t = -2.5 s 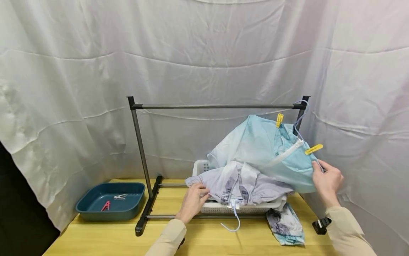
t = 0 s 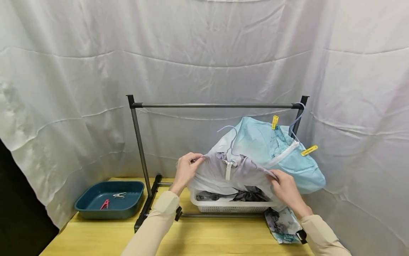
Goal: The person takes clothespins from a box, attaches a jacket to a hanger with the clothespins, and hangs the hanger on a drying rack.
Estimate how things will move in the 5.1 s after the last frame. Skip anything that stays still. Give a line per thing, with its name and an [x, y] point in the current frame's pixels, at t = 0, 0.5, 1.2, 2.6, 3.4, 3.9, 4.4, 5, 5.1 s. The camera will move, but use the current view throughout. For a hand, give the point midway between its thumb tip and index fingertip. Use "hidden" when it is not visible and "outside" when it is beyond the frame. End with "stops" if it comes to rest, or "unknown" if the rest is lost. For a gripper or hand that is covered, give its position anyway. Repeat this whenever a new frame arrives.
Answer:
red clothespin: [105, 204] [105, 204] [105, 204] hidden hidden [125, 194] [126, 191] [128, 193] [129, 195]
left hand: [206, 158] [199, 157] [177, 170] [123, 202] [119, 201] [124, 197] [125, 193] [131, 193] [131, 194]
right hand: [269, 176] [271, 172] [275, 170] [276, 171] [275, 170] [276, 171] [276, 171] [273, 171] [272, 172]

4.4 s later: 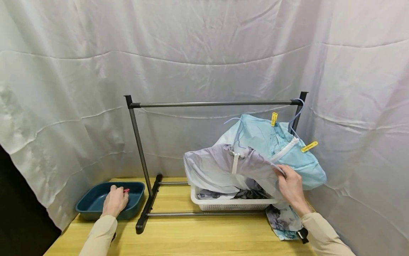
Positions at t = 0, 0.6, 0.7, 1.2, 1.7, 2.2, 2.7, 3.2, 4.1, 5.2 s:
red clothespin: [127, 191] [129, 193] [129, 195] [130, 194] [131, 191] [136, 185] [144, 175] [161, 167] [202, 156] [247, 153]
left hand: [126, 193] [132, 193] [132, 194] [132, 193] [135, 190] [138, 183] [146, 174] [163, 167] [204, 157] [250, 156]

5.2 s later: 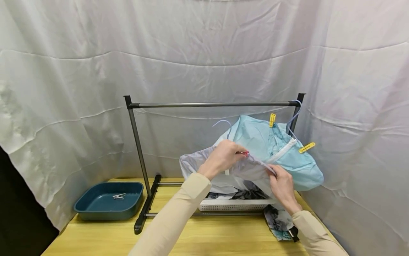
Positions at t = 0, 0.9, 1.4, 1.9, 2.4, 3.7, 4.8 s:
red clothespin: [245, 153] hidden hidden [258, 154] stops
left hand: [248, 156] [250, 157] [252, 154] [234, 155] [208, 168] [165, 186] [132, 197]

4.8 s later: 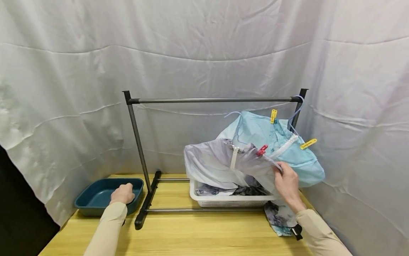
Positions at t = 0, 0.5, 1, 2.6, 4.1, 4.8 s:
grey clothespin: hidden hidden hidden hidden [134, 182] [146, 170]

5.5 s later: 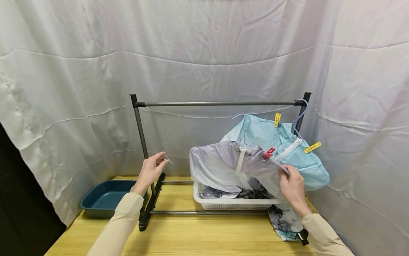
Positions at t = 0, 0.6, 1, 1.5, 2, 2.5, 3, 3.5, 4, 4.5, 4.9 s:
lavender jacket on a hanger: [240, 168] [240, 167] [240, 168] [239, 169] [239, 169] [242, 166] [254, 160] [271, 156] stops
red clothespin: [269, 153] [269, 153] [269, 153] [269, 153] [269, 153] [271, 151] [291, 145] [313, 142] [311, 145] stops
grey clothespin: [167, 159] [184, 151] [196, 148] [210, 144] [213, 145] [217, 139] [238, 125] [265, 116] stops
left hand: [169, 157] [186, 151] [198, 147] [210, 144] [214, 143] [208, 142] [202, 179] [204, 198] stops
right hand: [281, 168] [281, 168] [281, 168] [280, 169] [280, 168] [283, 167] [301, 163] [320, 162] [320, 166] [319, 164] [298, 165]

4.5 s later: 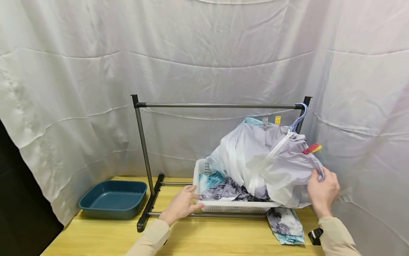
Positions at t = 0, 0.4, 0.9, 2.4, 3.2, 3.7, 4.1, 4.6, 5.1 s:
lavender jacket on a hanger: [271, 162] [272, 162] [272, 162] [271, 162] [272, 162] [279, 164] [282, 164] stops
light blue jacket on a hanger: [216, 179] [216, 179] [216, 179] [215, 180] [210, 180] [228, 156] [237, 155] [244, 155] [242, 159]
white plastic basket: [237, 190] [237, 190] [237, 190] [237, 190] [237, 190] [234, 187] [229, 186] [218, 185] [210, 185]
left hand: [204, 203] [203, 202] [204, 202] [205, 201] [205, 201] [204, 201] [198, 202] [186, 201] [177, 200]
right hand: [318, 168] [297, 169] [242, 186] [216, 192] [218, 182] [236, 161] [251, 157] [261, 159] [260, 167]

